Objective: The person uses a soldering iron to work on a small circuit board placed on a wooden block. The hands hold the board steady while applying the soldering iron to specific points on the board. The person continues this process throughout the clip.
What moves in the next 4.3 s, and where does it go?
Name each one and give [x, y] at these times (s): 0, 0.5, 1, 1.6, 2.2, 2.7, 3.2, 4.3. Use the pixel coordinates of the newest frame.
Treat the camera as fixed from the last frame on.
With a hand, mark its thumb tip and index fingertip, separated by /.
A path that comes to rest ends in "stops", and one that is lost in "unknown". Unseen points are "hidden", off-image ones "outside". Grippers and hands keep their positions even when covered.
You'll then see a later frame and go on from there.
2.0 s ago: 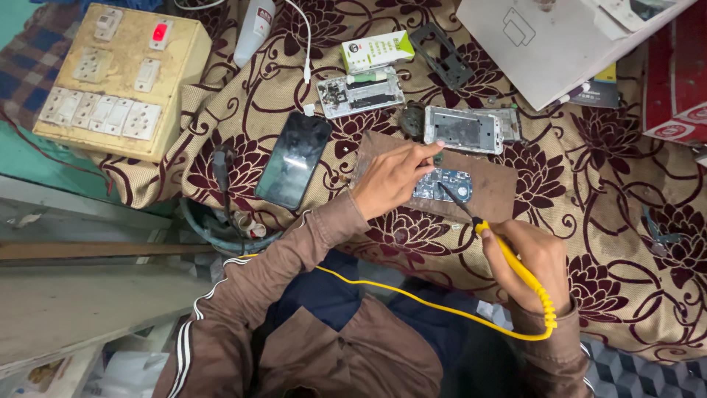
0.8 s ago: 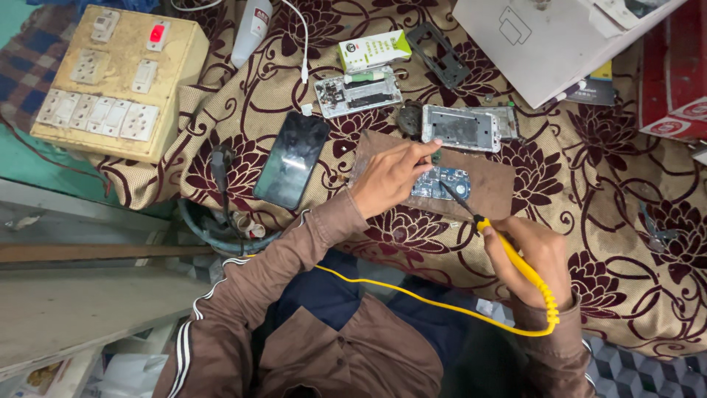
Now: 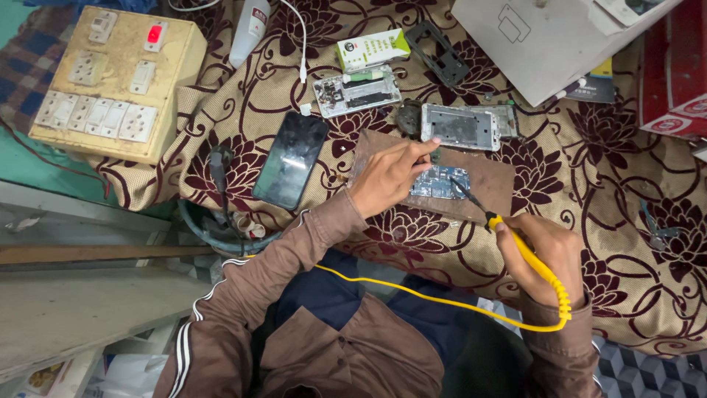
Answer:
yellow soldering iron: [497, 223] [489, 232] [487, 239] [496, 235] [508, 236] [509, 234] [511, 232] [505, 229]
left hand: [422, 164]/[427, 131] [425, 167]/[433, 141] [425, 165]/[436, 139] [426, 167]/[436, 139] [424, 166]/[439, 139] [423, 164]/[437, 140] [427, 166]/[440, 140] [424, 164]/[426, 134]
right hand: [500, 226]/[505, 225] [494, 239]/[500, 236] [491, 248]/[497, 245] [499, 244]/[504, 239] [511, 241]/[517, 240] [513, 237]/[517, 240] [515, 232]/[520, 235] [511, 232]/[516, 234]

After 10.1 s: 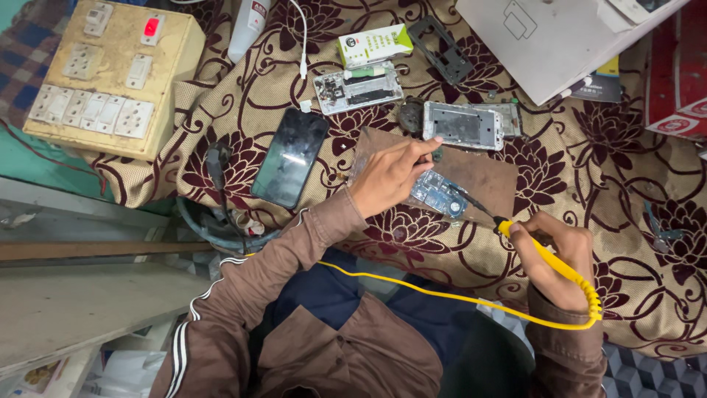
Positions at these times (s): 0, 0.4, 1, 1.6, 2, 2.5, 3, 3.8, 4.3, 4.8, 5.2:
left hand: [429, 165]/[418, 135] [428, 165]/[415, 135] [427, 164]/[418, 134] [423, 166]/[437, 139] stops
right hand: [513, 233]/[514, 233] [514, 232]/[515, 235] [512, 235]/[513, 231] [507, 237]/[509, 234] [509, 234]/[513, 234] [508, 235]/[513, 239] [524, 223]/[520, 228] [508, 243]/[504, 233] [508, 239]/[512, 233] [511, 234]/[511, 229] [513, 228]/[516, 230]

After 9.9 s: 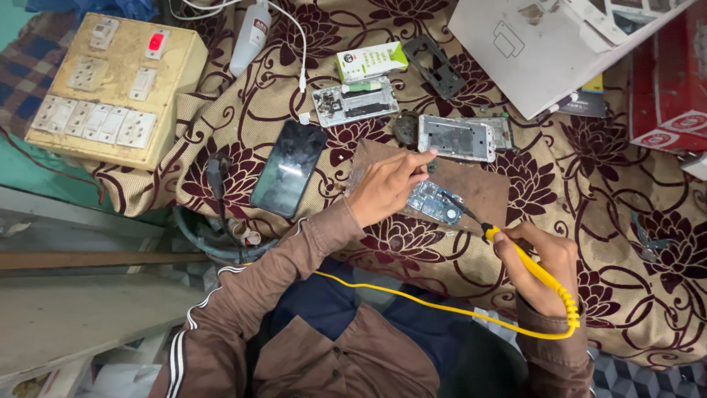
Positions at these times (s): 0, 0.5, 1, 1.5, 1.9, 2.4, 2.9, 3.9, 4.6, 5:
left hand: [422, 173]/[420, 143] [417, 176]/[431, 148] stops

